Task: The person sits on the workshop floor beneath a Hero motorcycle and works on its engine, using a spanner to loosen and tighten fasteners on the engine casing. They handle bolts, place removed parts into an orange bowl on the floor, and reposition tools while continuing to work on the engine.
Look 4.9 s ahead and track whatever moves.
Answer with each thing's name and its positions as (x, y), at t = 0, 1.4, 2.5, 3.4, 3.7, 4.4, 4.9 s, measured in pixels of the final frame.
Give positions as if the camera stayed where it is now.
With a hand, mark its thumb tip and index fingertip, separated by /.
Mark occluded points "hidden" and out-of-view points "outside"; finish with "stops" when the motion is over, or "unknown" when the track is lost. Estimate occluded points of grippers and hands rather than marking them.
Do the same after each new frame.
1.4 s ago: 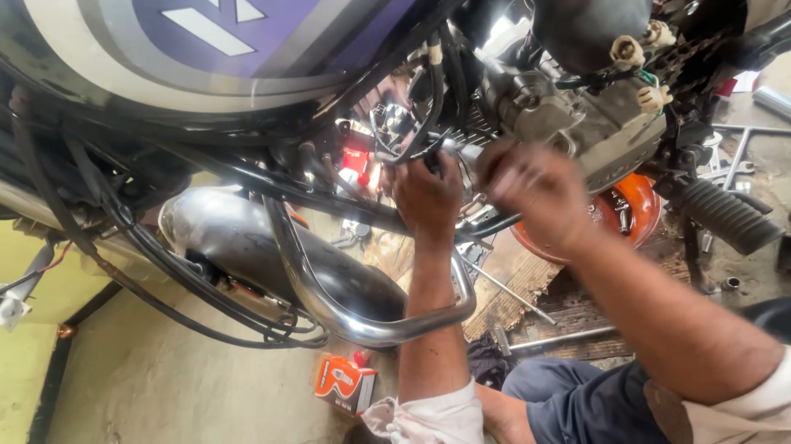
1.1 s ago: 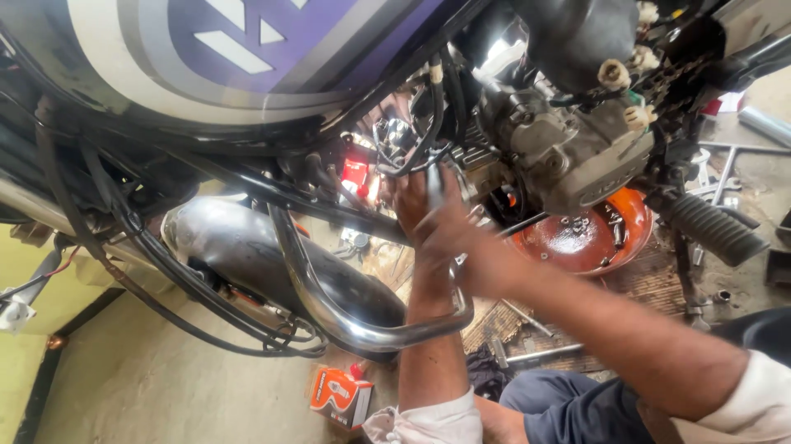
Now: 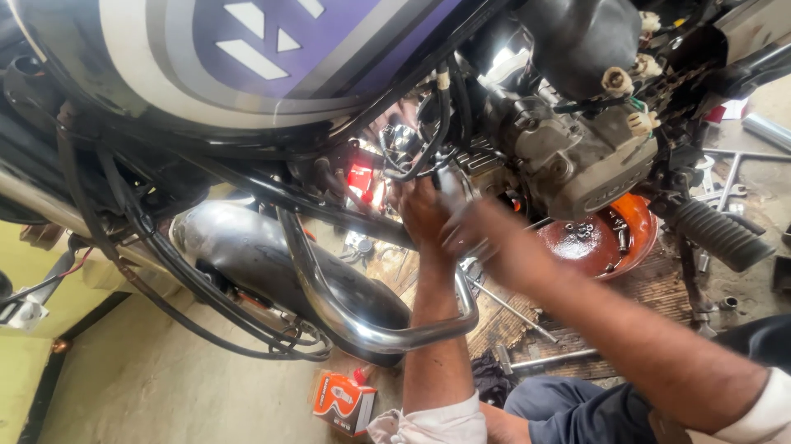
chrome socket spanner: (452, 194) (433, 209) (490, 151) (494, 149) (481, 176) (454, 191) (437, 205)
left hand: (443, 173)/(436, 167) (450, 164)/(420, 150) (453, 170)/(426, 154) (454, 166)/(428, 152) (465, 169)/(430, 151) (449, 162)/(428, 149) (450, 167)/(427, 149)
right hand: (473, 209)/(460, 221) (446, 279)/(432, 256) (535, 158)/(520, 160) (545, 144)/(528, 145) (493, 209)/(489, 187) (456, 223)/(451, 214) (459, 231)/(458, 214)

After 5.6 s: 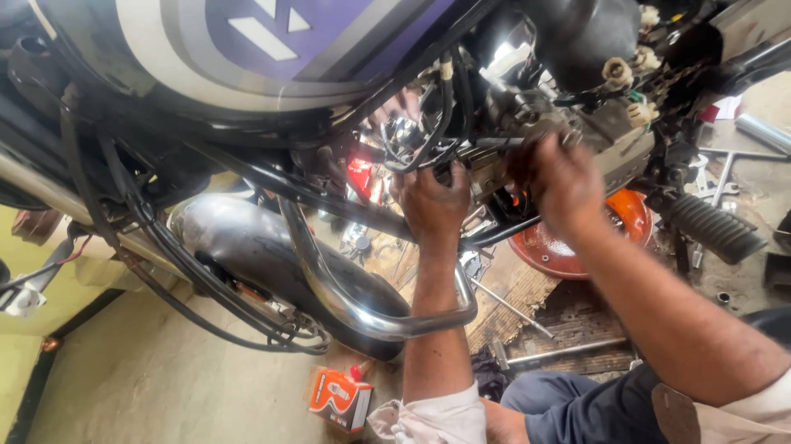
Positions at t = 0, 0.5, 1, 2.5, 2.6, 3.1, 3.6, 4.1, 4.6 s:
chrome socket spanner: (496, 143) (466, 182) (437, 202) (496, 148) (448, 196) (437, 201) (470, 187) (495, 157) (455, 195)
right hand: (512, 173)/(498, 164) (488, 206)/(471, 211) (443, 278)/(437, 253) (515, 173)/(507, 169) (480, 242)/(452, 223) (434, 271)/(429, 249) (463, 247)/(461, 221) (510, 194)/(510, 185) (459, 245)/(458, 214)

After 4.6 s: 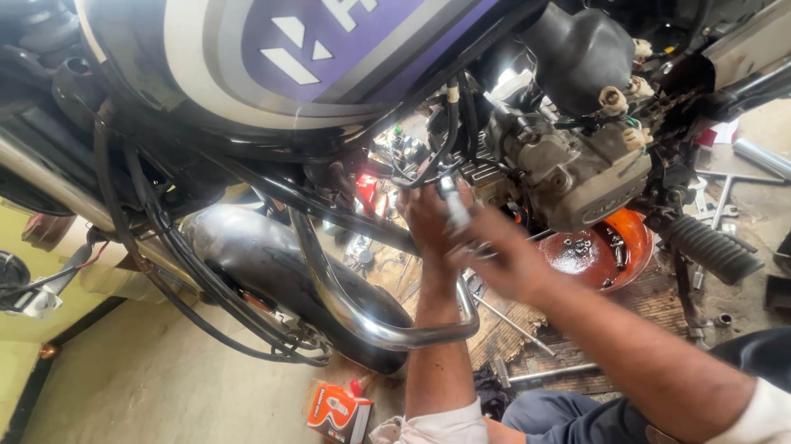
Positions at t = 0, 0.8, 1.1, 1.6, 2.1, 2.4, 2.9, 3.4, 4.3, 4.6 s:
chrome socket spanner: (456, 210) (442, 214) (496, 171) (486, 178) (495, 163) (451, 211) (462, 205) (450, 210) (449, 212) (495, 162)
right hand: (460, 259)/(459, 228) (468, 224)/(463, 220) (542, 160)/(523, 161) (523, 179)/(511, 183) (541, 161)/(519, 176) (475, 256)/(455, 247) (472, 251)/(462, 233) (495, 203)/(484, 215) (506, 195)/(503, 207) (536, 164)/(523, 169)

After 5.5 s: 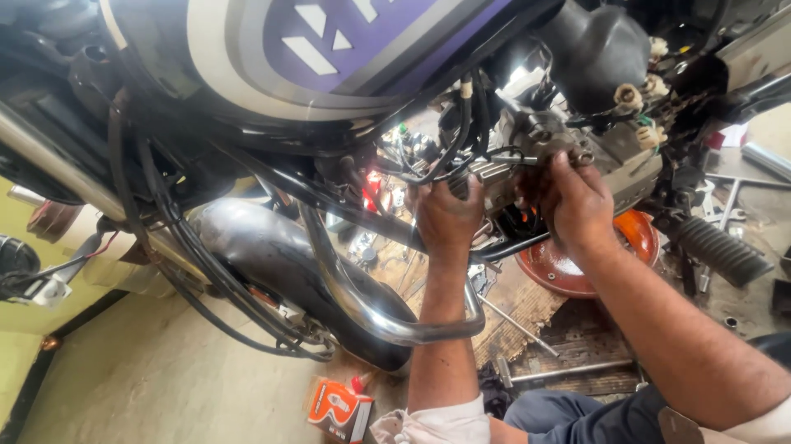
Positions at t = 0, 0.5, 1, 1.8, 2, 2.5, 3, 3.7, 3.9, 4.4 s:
chrome socket spanner: (507, 160) (505, 171) (458, 206) (506, 168) (461, 205) (485, 193) (502, 178) (469, 202) (482, 197) (513, 175)
left hand: (472, 178)/(446, 167) (472, 175)/(446, 160) (490, 184)/(447, 160) (472, 174)/(444, 162) (473, 172)/(443, 151) (471, 175)/(444, 156) (481, 176)/(448, 169) (469, 175)/(451, 166) (469, 173)/(447, 158) (445, 173)/(416, 160)
right hand: (558, 157)/(540, 154) (512, 203)/(508, 194) (465, 268)/(457, 242) (519, 191)/(498, 192) (462, 262)/(464, 241) (502, 220)/(489, 195) (528, 188)/(513, 181) (476, 237)/(472, 220) (485, 240)/(475, 223) (562, 199)/(569, 186)

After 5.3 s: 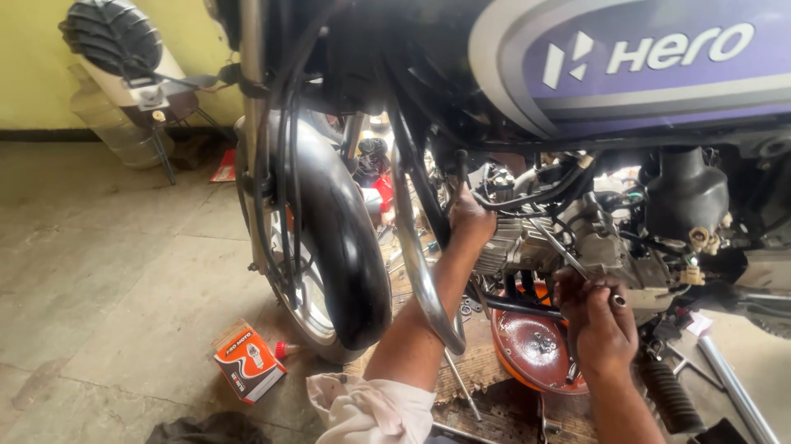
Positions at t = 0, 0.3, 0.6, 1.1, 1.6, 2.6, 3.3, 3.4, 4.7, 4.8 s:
chrome socket spanner: (559, 249) (570, 250) (568, 248) (571, 244) (564, 251) (571, 245) (510, 257) (535, 255) (507, 248) (531, 252)
left hand: (482, 209)/(454, 180) (494, 207)/(458, 175) (498, 209)/(461, 178) (516, 261)/(485, 215) (526, 234)/(522, 217) (522, 218)/(519, 211) (524, 226)/(520, 209) (525, 224)/(521, 210) stops
right hand: (600, 288)/(590, 286) (597, 282)/(586, 280) (601, 272)/(587, 262) (611, 269)/(598, 263) (603, 279)/(591, 275) (604, 269)/(593, 260) (530, 291)/(514, 286) (534, 293)/(531, 287) (493, 300)/(494, 278) (525, 286)/(525, 277)

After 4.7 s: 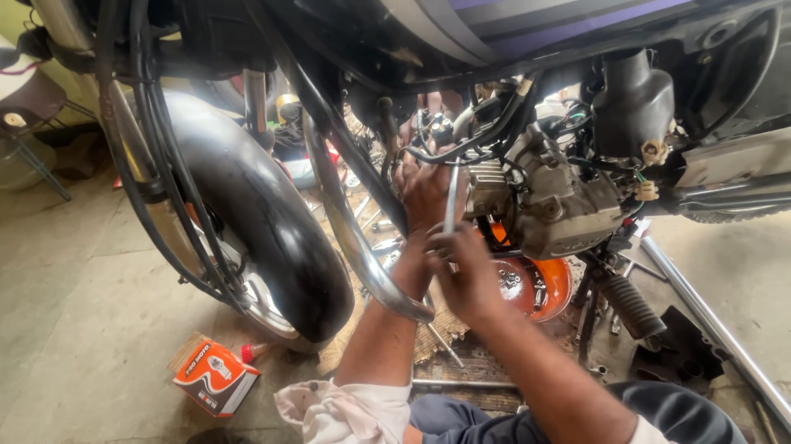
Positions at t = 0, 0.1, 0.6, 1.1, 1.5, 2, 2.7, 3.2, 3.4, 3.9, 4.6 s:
chrome socket spanner: (451, 203) (477, 202) (484, 197) (493, 192) (469, 197) (454, 203) (466, 198) (511, 186) (497, 190) (487, 193) (471, 195)
right hand: (450, 263)/(445, 240) (479, 242)/(476, 232) (492, 235)/(485, 228) (497, 231)/(497, 222) (468, 243)/(466, 225) (448, 244)/(447, 236) (461, 240)/(461, 236) (543, 209)/(534, 197) (535, 225)/(517, 208) (513, 215)/(511, 247) (461, 223)/(466, 255)

